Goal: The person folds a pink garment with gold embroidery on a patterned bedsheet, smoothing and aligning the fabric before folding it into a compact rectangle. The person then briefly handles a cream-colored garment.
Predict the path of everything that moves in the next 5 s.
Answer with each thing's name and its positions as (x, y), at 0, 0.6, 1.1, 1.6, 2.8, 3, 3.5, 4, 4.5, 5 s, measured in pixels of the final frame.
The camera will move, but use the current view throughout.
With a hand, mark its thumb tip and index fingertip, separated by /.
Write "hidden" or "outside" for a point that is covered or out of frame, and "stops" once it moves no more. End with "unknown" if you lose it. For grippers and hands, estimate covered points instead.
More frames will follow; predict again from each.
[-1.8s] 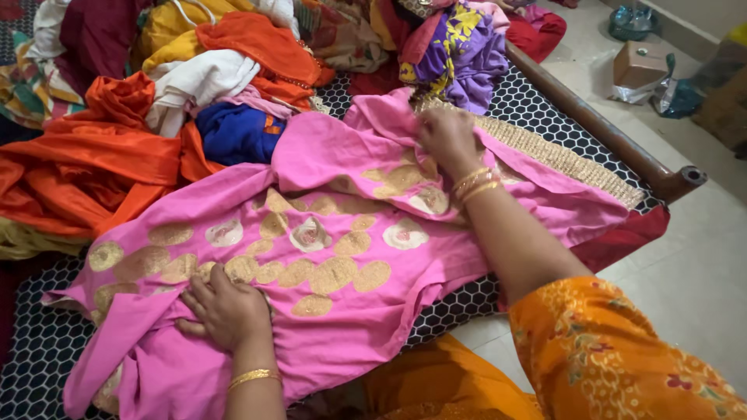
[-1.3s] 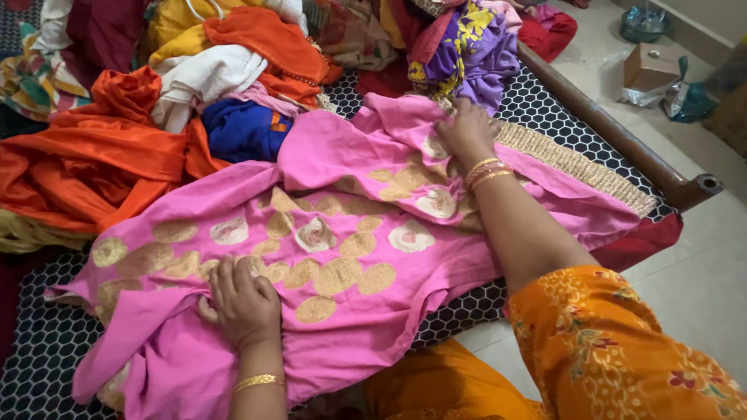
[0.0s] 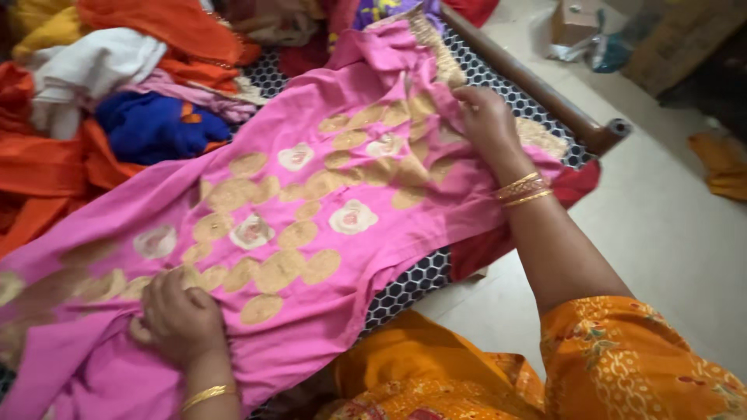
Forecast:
pink garment with gold embroidery: (280, 228) (282, 221) (286, 217) (288, 217) (285, 210) (289, 215) (286, 213) (283, 211) (293, 220) (287, 230)
left hand: (187, 293)/(183, 281) (197, 284)/(189, 271) (197, 285)/(189, 272) (191, 289)/(188, 274) (361, 278)/(360, 259) (359, 254)/(353, 250) (374, 274)/(389, 257) (372, 290)/(374, 288) (377, 314)/(385, 305) (379, 356)/(384, 338)
right hand: (456, 103)/(455, 91) (521, 81)/(522, 76) (545, 93)/(552, 90) (573, 90)/(572, 62) (518, 188)/(518, 191) (500, 190)/(495, 171) (498, 189)/(495, 173) (558, 169)/(558, 157) (578, 154)/(596, 128) (601, 178)/(614, 148)

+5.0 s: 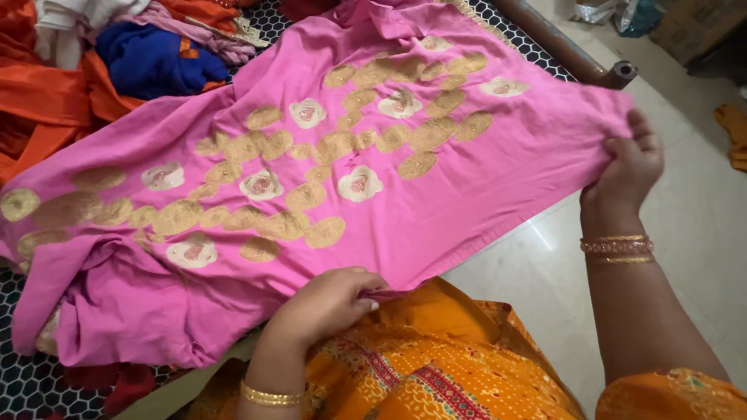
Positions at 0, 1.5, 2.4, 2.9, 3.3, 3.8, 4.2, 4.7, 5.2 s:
left hand: (377, 309)/(383, 293) (322, 201)/(316, 181) (292, 193)/(289, 188) (286, 197)/(277, 187) (319, 272)/(325, 264) (285, 188)/(283, 184) (339, 191)/(328, 168) (308, 194)/(296, 167) (309, 194)/(299, 167)
right hand: (615, 143)/(632, 112) (469, 96)/(465, 89) (481, 73)/(475, 62) (535, 69)/(530, 52) (622, 102)/(609, 92) (522, 77)/(518, 70) (474, 112)/(473, 94) (470, 34)/(467, 29) (435, 36)/(437, 29)

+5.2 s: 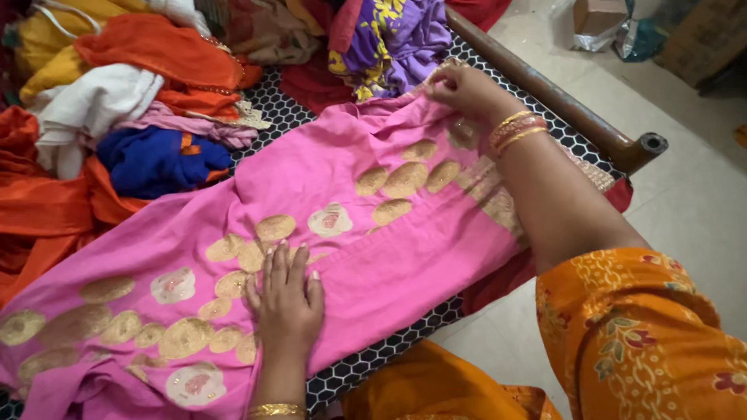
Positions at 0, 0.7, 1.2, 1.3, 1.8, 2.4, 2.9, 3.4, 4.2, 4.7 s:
left hand: (315, 274)/(303, 244) (317, 274)/(303, 243) (329, 233)/(309, 205) (315, 222)/(298, 196) (284, 191)/(259, 171) (276, 177)/(262, 155) (341, 138)/(346, 116) (269, 169)/(259, 150) (263, 172)/(242, 145) (265, 172)/(249, 147)
right hand: (434, 91)/(435, 82) (441, 130)/(429, 119) (442, 87)/(446, 80) (452, 83)/(454, 68) (475, 67)/(482, 59) (482, 50)/(477, 43) (523, 45)/(511, 42) (522, 43)/(510, 38) (461, 50)/(455, 41) (522, 60)/(526, 64)

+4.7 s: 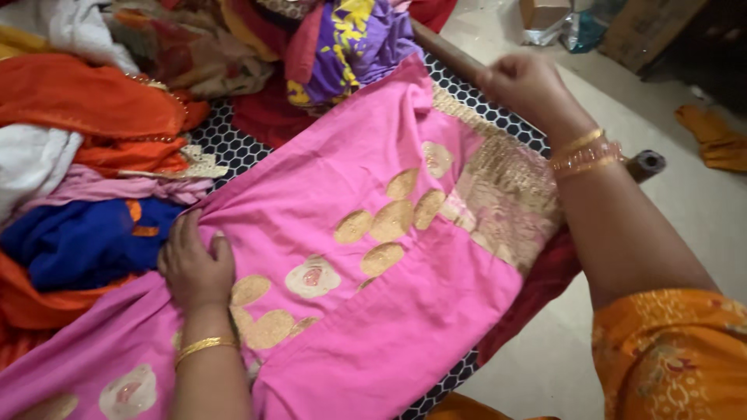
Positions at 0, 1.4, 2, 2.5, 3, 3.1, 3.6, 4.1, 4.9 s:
pink garment with gold embroidery: (263, 327) (267, 328) (268, 328) (271, 329) (276, 329) (278, 329) (272, 344) (268, 393) (284, 395)
left hand: (219, 235)/(194, 210) (216, 242)/(189, 212) (214, 243)/(199, 219) (210, 238)/(161, 224) (220, 245)/(180, 222) (219, 240)/(175, 220) (186, 321)/(163, 314) (225, 414)/(219, 394) (342, 388)/(325, 362)
right hand: (484, 81)/(488, 84) (394, 123)/(377, 105) (402, 85)/(394, 61) (406, 87)/(426, 71) (404, 95)/(416, 79) (408, 101)/(413, 91) (483, 79)/(473, 72) (508, 125)/(501, 114) (480, 233)/(469, 217)

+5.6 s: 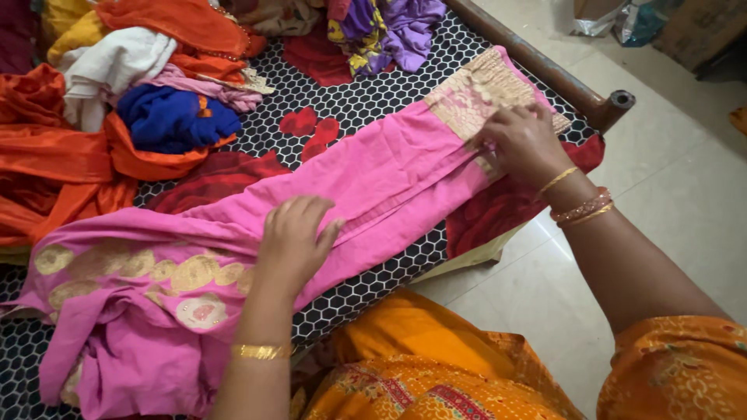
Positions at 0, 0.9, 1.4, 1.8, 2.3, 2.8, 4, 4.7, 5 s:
pink garment with gold embroidery: (282, 233) (300, 229) (299, 234) (293, 233) (284, 245) (284, 238) (257, 257) (208, 298) (171, 348)
left hand: (335, 224)/(326, 205) (330, 195)/(307, 169) (397, 241)/(383, 201) (404, 213)/(388, 194) (312, 201)/(287, 179) (310, 210)/(284, 187) (200, 325)/(180, 307) (39, 408)/(14, 410) outside
right hand: (484, 159)/(480, 147) (450, 99)/(450, 73) (490, 152)/(490, 129) (446, 151)/(442, 128) (385, 151)/(381, 122) (457, 144)/(460, 110) (244, 340)/(210, 316) (214, 340)/(196, 325) (121, 366)/(78, 335)

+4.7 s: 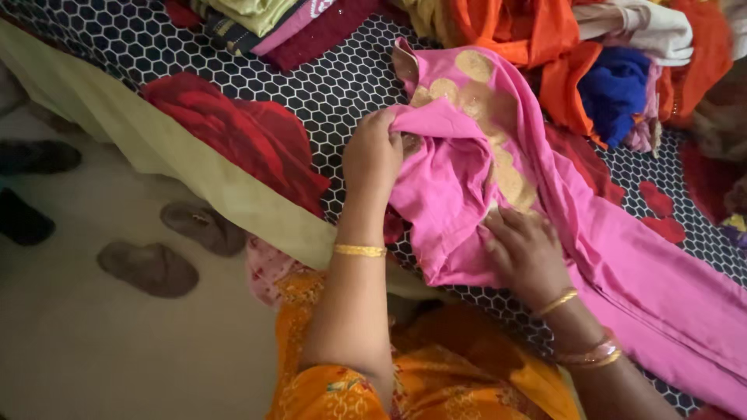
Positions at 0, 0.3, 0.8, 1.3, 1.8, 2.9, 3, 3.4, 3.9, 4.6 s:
pink garment with gold embroidery: (566, 239) (558, 246) (546, 244) (538, 233) (547, 244) (560, 242) (565, 237) (569, 240) (563, 251) (571, 248)
left hand: (392, 124)/(389, 106) (437, 143)/(442, 128) (423, 155)/(443, 116) (338, 105)/(323, 81) (293, 103)/(298, 99) (327, 118)/(305, 98) (335, 115)/(313, 96) (337, 114)/(327, 92) (326, 98)/(328, 96) (300, 118)/(288, 101)
right hand: (487, 241)/(490, 218) (459, 180)/(483, 135) (599, 137)/(562, 105) (489, 95)/(483, 80) (490, 210)/(496, 211) (481, 224)/(482, 212) (487, 220)/(491, 210) (493, 219)/(501, 215) (492, 218)/(499, 234) (501, 212)/(491, 223)

